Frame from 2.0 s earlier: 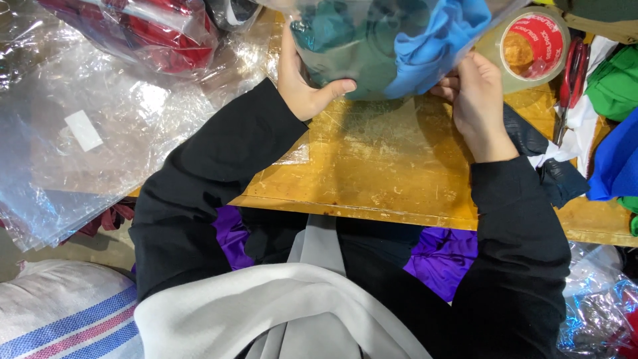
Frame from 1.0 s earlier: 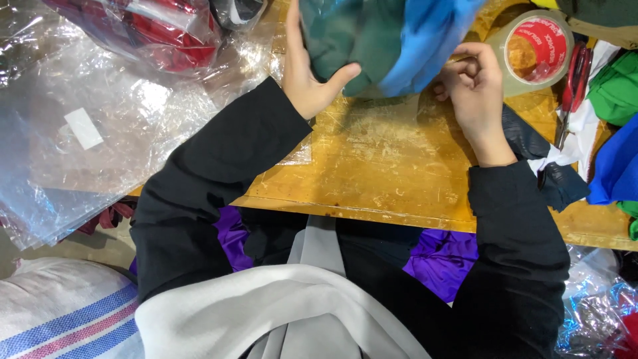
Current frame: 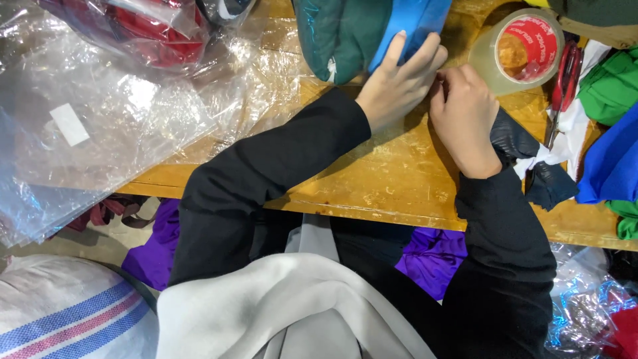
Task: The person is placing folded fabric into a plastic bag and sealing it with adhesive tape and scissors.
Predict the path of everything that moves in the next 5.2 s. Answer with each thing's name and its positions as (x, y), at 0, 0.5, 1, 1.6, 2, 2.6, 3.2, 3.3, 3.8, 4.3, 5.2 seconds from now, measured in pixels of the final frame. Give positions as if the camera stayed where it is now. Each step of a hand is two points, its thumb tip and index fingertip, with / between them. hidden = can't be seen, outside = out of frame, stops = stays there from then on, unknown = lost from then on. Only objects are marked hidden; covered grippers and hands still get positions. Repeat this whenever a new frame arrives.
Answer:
left hand: (424, 68)/(428, 58) (425, 67)/(429, 59) (426, 69)/(427, 63) (423, 68)/(422, 68) (427, 74)/(433, 60) (423, 74)/(430, 58) (421, 74)/(427, 57) (421, 74)/(427, 57) (422, 71)/(428, 55) (418, 66)/(416, 63) (335, 26)/outside
right hand: (441, 83)/(441, 84) (439, 85)/(441, 95) (440, 94)/(446, 107) (446, 93)/(450, 107) (444, 83)/(443, 93) (443, 79)/(443, 83) (442, 46)/(438, 54) (441, 46)/(440, 55) (440, 14)/(437, 13) (448, 4)/(447, 12) (429, 26)/outside

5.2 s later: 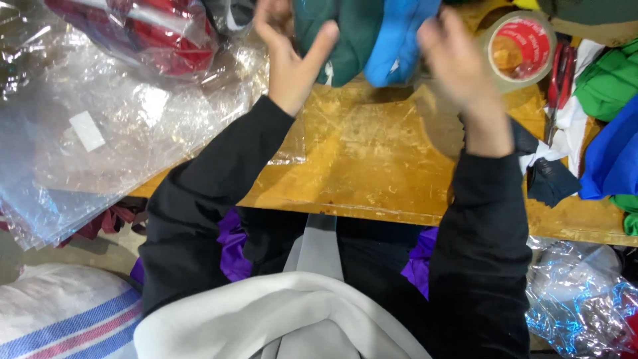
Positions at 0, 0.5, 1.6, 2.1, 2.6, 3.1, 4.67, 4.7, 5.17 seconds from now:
clear plastic bag of green and blue fabric: (365, 36) (376, 34) (377, 52) (383, 53) (381, 54) (379, 56) (369, 59) stops
left hand: (335, 32)/outside (348, 70)/outside (382, 121)/(326, 35) (364, 113)/(333, 40) (361, 107)/(329, 51) (354, 106)/(328, 53) (364, 130)/(323, 51) (366, 130)/(323, 51) (369, 115)/(318, 45)
right hand: (425, 29)/(430, 1) (392, 81)/(417, 39) (373, 114)/(372, 86) (366, 112)/(376, 80) (365, 123)/(369, 122) (377, 123)/(378, 128) (361, 117)/(370, 103) (361, 117)/(369, 104) (357, 117)/(367, 108)

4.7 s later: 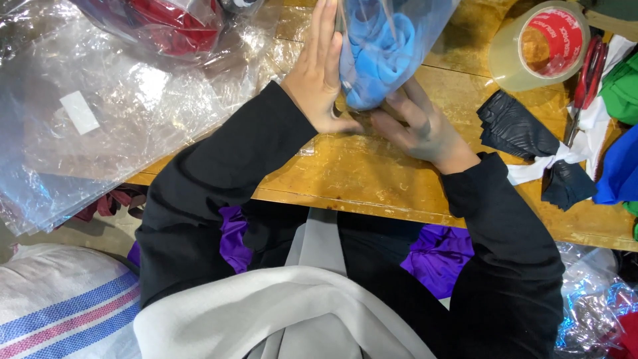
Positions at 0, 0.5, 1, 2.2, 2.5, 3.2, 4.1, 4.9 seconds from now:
left hand: (377, 123)/(340, 37) (382, 109)/(336, 30) (374, 110)/(329, 27) (373, 112)/(331, 30) (378, 117)/(332, 29) (373, 114)/(337, 28) (369, 113)/(339, 31) (366, 114)/(338, 30)
right hand: (376, 111)/(389, 99) (371, 110)/(384, 102) (605, 65)/(612, 43) (589, 52)/(589, 52) (632, 60)/(622, 46) (420, 103)/(436, 68) (380, 129)/(379, 123) (374, 127)/(373, 123)

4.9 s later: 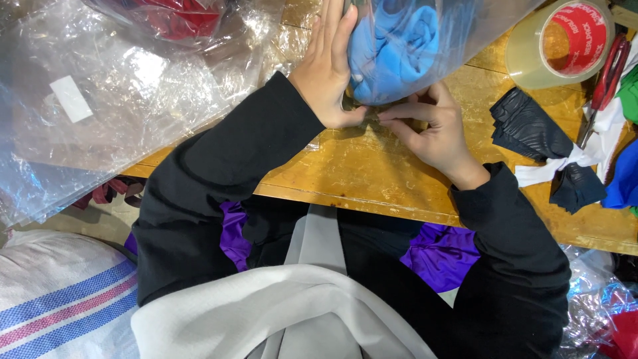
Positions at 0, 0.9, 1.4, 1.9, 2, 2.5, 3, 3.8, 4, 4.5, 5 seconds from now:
left hand: (375, 104)/(352, 11) (370, 110)/(354, 10) (374, 113)/(357, 13) (370, 104)/(357, 13) (369, 104)/(357, 14) (370, 106)/(359, 12) (381, 133)/(358, 10) (375, 108)/(357, 9) (375, 108)/(355, 7) (375, 106)/(356, 10) (382, 115)/(358, 7)
right hand: (385, 119)/(384, 114) (383, 114)/(384, 107) (391, 112)/(391, 109) (388, 127)/(388, 121) (386, 124)/(383, 121) (385, 115)/(382, 108) (385, 115)/(382, 109) (380, 107)/(386, 110) (380, 104)/(387, 111) (384, 100)/(435, 93) (398, 100)/(420, 63)

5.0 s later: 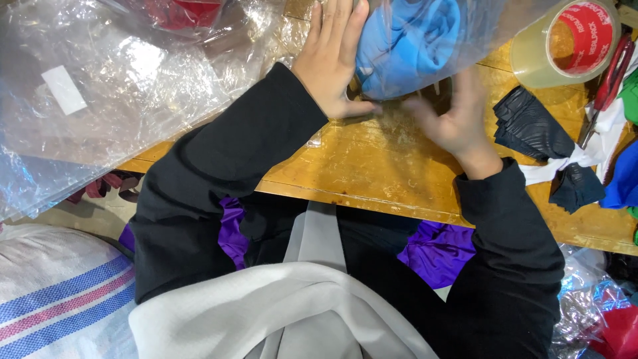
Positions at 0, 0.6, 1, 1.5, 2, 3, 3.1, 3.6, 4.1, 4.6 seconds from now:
clear plastic bag of green and blue fabric: (420, 42) (421, 42) (421, 44) (430, 41) (459, 46) (458, 55) (458, 56) (427, 41) (417, 43) (433, 41)
left hand: (385, 112)/(364, 1) (388, 101)/(366, 5) (384, 92)/(368, 2) (341, 13)/outside (390, 127)/(399, 39) (380, 98)/(408, 36) (376, 103)/(410, 34) (368, 96)/(371, 42) (373, 93)/(381, 38) (373, 92)/(377, 30)
right hand: (404, 98)/(427, 60) (396, 103)/(424, 59) (359, 115)/(414, 44) (435, 85)/(443, 65) (511, 56)/(498, 41) (400, 118)/(411, 116) (403, 117)/(403, 113) (419, 95)/(446, 70) (411, 93)/(439, 62) (414, 96)/(415, 110)

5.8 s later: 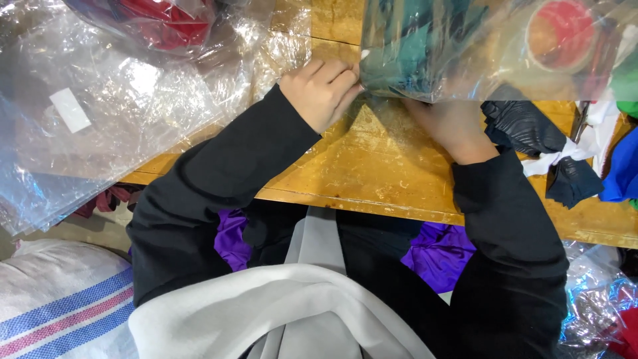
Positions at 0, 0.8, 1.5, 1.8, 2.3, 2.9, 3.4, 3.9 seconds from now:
clear plastic bag of green and blue fabric: (429, 48) (424, 50) (424, 50) (414, 37) (373, 23) (366, 21) (419, 37) (424, 53)
left hand: (360, 82)/(348, 80) (370, 99)/(354, 35) (374, 107)/(375, 40) (367, 81)/(367, 20) (338, 48)/outside (327, 31)/outside (371, 92)/(349, 53) (362, 98)/(356, 62)
right hand: (399, 90)/(423, 52) (384, 108)/(385, 82) (385, 106)/(396, 107) (385, 101)/(375, 101) (432, 75)/(437, 59) (427, 75)/(429, 53) (594, 48)/(615, 39) (573, 46)/(571, 53)

